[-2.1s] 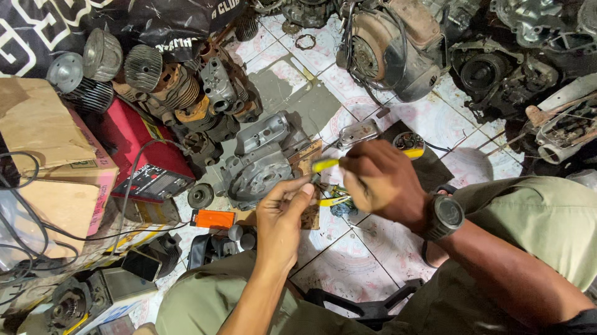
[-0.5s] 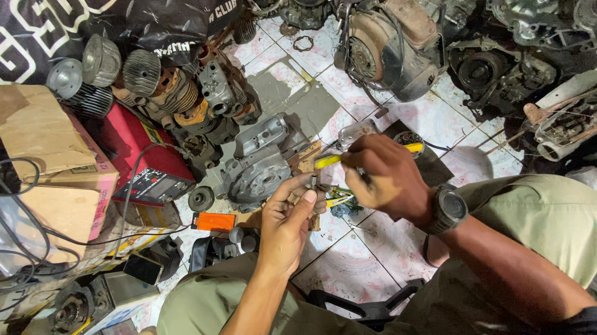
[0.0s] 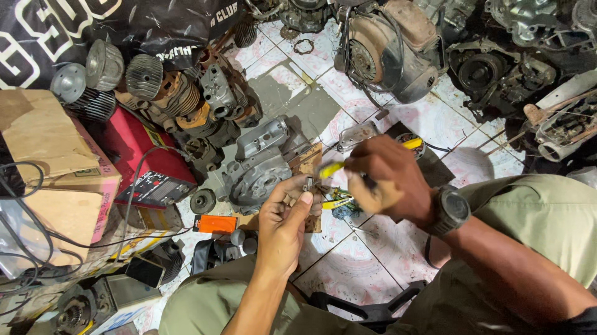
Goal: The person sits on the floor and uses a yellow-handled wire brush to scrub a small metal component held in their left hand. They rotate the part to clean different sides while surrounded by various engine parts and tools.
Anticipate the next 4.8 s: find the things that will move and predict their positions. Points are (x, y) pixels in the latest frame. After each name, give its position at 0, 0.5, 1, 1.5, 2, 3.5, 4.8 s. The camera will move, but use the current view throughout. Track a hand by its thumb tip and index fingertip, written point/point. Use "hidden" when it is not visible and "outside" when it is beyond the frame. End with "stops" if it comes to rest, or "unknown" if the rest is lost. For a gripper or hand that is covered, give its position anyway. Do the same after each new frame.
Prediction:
yellow-handled wire brush: (337, 166) (328, 187) (331, 177) (337, 162) (331, 182) (333, 171) (328, 182)
right hand: (349, 175)/(351, 172) (339, 192)/(342, 192) (343, 183)/(344, 182) (346, 171)/(347, 166) (342, 190)/(341, 186) (343, 179)/(343, 176) (340, 189)/(339, 185)

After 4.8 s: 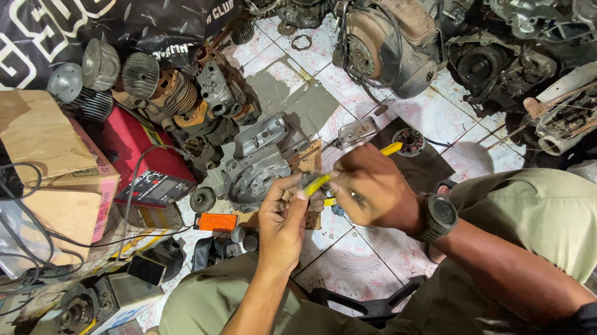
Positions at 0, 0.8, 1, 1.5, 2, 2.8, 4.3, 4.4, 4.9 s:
yellow-handled wire brush: (324, 180) (328, 175) (328, 164) (331, 163) (326, 176) (323, 179) (327, 174) (322, 182) (327, 174)
right hand: (336, 186)/(335, 182) (336, 181)/(339, 173) (337, 171)/(342, 167) (339, 169)/(343, 165) (337, 180)/(336, 176) (333, 185)/(334, 181) (336, 183)/(337, 175) (334, 188)/(332, 181) (337, 180)/(338, 176)

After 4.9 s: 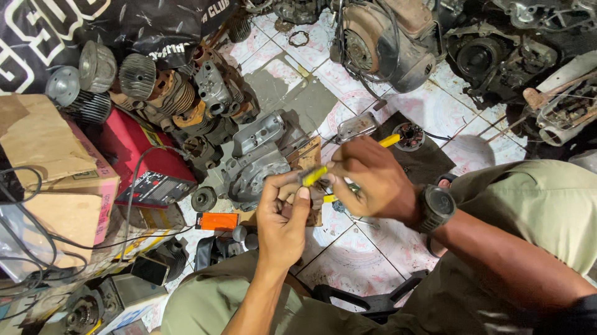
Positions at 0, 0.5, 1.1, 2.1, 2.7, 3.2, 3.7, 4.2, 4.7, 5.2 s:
yellow-handled wire brush: (322, 171) (327, 160) (323, 174) (325, 175) (323, 170) (328, 167) (324, 181) (321, 180) (323, 174) (326, 170)
right hand: (332, 176)/(333, 173) (337, 165)/(345, 163) (333, 181)/(331, 175) (333, 180)/(333, 174) (330, 176)/(334, 169) (337, 175)/(338, 167) (328, 187)/(329, 177) (331, 184)/(332, 175) (332, 177)/(334, 168) (332, 176)/(336, 167)

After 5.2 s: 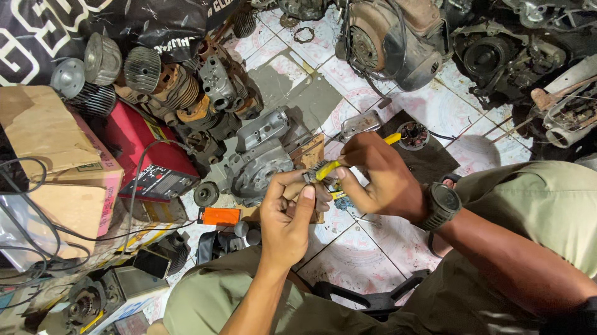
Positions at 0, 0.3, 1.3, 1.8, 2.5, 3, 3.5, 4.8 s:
yellow-handled wire brush: (333, 166) (328, 170) (329, 174) (326, 176) (331, 169) (329, 176) (330, 170) (334, 162)

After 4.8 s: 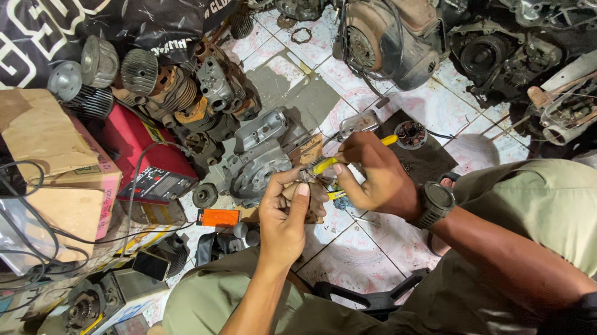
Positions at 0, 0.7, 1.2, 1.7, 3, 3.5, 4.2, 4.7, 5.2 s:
yellow-handled wire brush: (330, 162) (326, 168) (329, 165) (324, 173) (326, 166) (330, 163) (325, 168) (327, 163) (326, 168)
right hand: (341, 167)/(343, 158) (335, 174)/(337, 165) (336, 170)/(342, 159) (333, 179)/(334, 168) (335, 171)/(338, 162) (339, 169)/(341, 159) (334, 175)/(335, 165) (336, 169)/(340, 160) (334, 174)/(335, 166)

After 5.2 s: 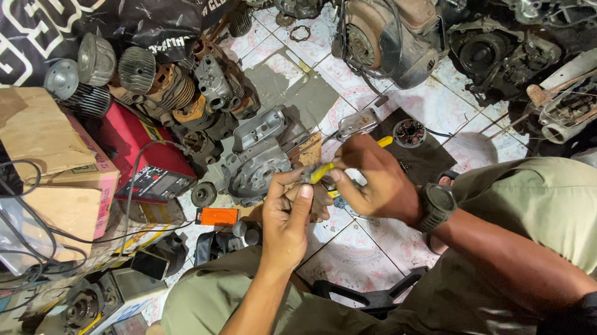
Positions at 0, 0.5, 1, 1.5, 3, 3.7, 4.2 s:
left hand: (306, 188)/(307, 172) (306, 188)/(307, 173) (304, 190)/(304, 173) (303, 186)/(305, 176) (300, 184)/(303, 170) stops

